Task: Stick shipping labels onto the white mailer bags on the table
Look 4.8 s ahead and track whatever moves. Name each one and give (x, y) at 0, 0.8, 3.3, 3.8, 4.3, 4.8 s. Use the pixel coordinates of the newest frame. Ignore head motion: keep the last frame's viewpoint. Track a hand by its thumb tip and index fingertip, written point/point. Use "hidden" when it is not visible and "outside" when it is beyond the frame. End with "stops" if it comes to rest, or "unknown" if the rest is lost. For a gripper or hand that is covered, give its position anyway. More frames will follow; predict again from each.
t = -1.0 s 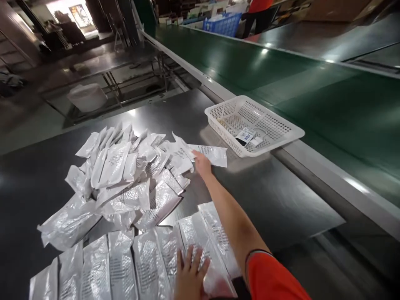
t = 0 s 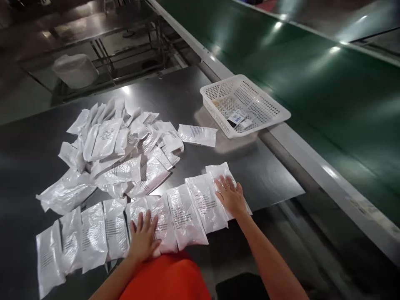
shipping label: hidden hidden hidden (10, 271) outside outside
left hand: (155, 237)/(157, 216) (173, 219)/(168, 200) unknown
right hand: (218, 191)/(215, 180) (215, 184)/(219, 172) (30, 276)/(30, 277) (52, 238)/(56, 232) (23, 272)/(33, 248) (68, 238)/(74, 220)

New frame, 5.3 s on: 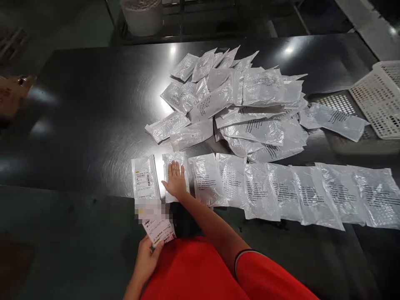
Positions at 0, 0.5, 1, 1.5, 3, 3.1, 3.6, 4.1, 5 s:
strip of shipping labels: (157, 225) (178, 216) (176, 213) hidden (213, 213) (214, 211) (208, 237) (211, 225) (232, 223)
shipping label: hidden hidden hidden hidden hidden (208, 195) (202, 180) stops
left hand: (163, 239)/(164, 234) (183, 233)/(184, 223) (175, 210)/(178, 210) unknown
right hand: (161, 181)/(169, 165) (174, 202)/(174, 200) (175, 169)/(174, 171) (162, 179)/(165, 164) (207, 198)/(208, 202) (205, 186)/(205, 189) (196, 182)/(197, 168) (206, 180)/(194, 178) (228, 168)/(227, 168)

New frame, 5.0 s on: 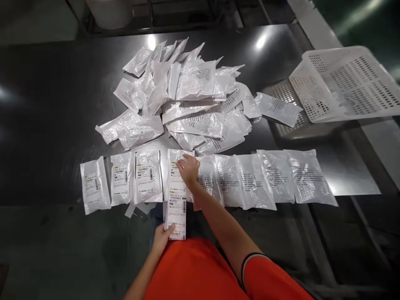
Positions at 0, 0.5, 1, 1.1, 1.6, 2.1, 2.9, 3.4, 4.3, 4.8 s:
strip of shipping labels: (176, 214) (159, 228) (191, 221) (197, 218) (211, 224) (206, 233) (196, 248) (245, 227) (222, 248) (253, 247)
shipping label: (177, 171) (171, 178) stops
shipping label: hidden hidden hidden hidden (205, 181) (197, 181) stops
left hand: (176, 225)/(177, 227) (162, 244)/(165, 242) (191, 241)/(190, 231) (200, 235)/(193, 219) (214, 232)/(215, 235) unknown
right hand: (177, 162)/(178, 161) (161, 176)/(164, 161) (186, 201)/(185, 198) (198, 212)/(196, 210) (200, 169)/(198, 169) (188, 183)/(190, 169) (205, 213)/(193, 206) (242, 208)/(237, 209) (213, 183)/(206, 176) (259, 240)/(254, 233)

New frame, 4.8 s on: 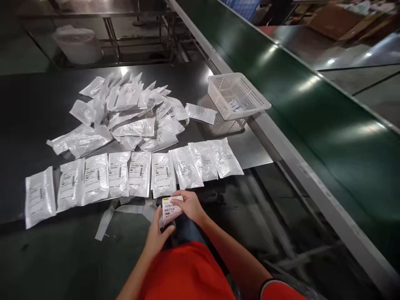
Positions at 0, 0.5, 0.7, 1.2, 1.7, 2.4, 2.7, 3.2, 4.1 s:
strip of shipping labels: (171, 209) (193, 197) (198, 202) (192, 213) (190, 203) (218, 182) (215, 195) (209, 198) (188, 206)
shipping label: hidden hidden hidden hidden hidden (210, 170) (203, 161) stops
left hand: (174, 222)/(170, 210) (193, 202)/(192, 206) (201, 215)/(199, 217) (198, 230)/(198, 228) (195, 224)/(195, 219) (217, 180)/(214, 187) (223, 202)/(221, 209) (216, 208)/(214, 207) (196, 220)/(194, 218)
right hand: (171, 200)/(171, 198) (182, 158)/(182, 160) (181, 157)/(181, 152) (173, 164)/(173, 154) (189, 172)/(181, 176) (210, 162)/(208, 165) (201, 151)/(200, 151) (194, 163)/(194, 152) (194, 182)/(192, 183)

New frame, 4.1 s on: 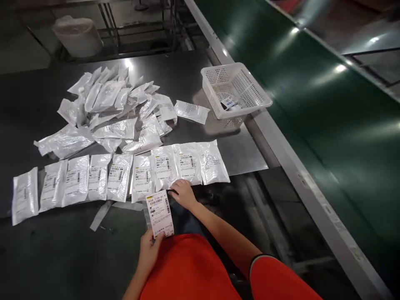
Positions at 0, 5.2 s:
white mailer bag: (164, 167) (238, 156)
strip of shipping labels: (160, 214) (120, 224)
left hand: (164, 230)/(165, 226) (142, 240)/(134, 236)
right hand: (171, 188)/(170, 189) (263, 163)/(260, 162)

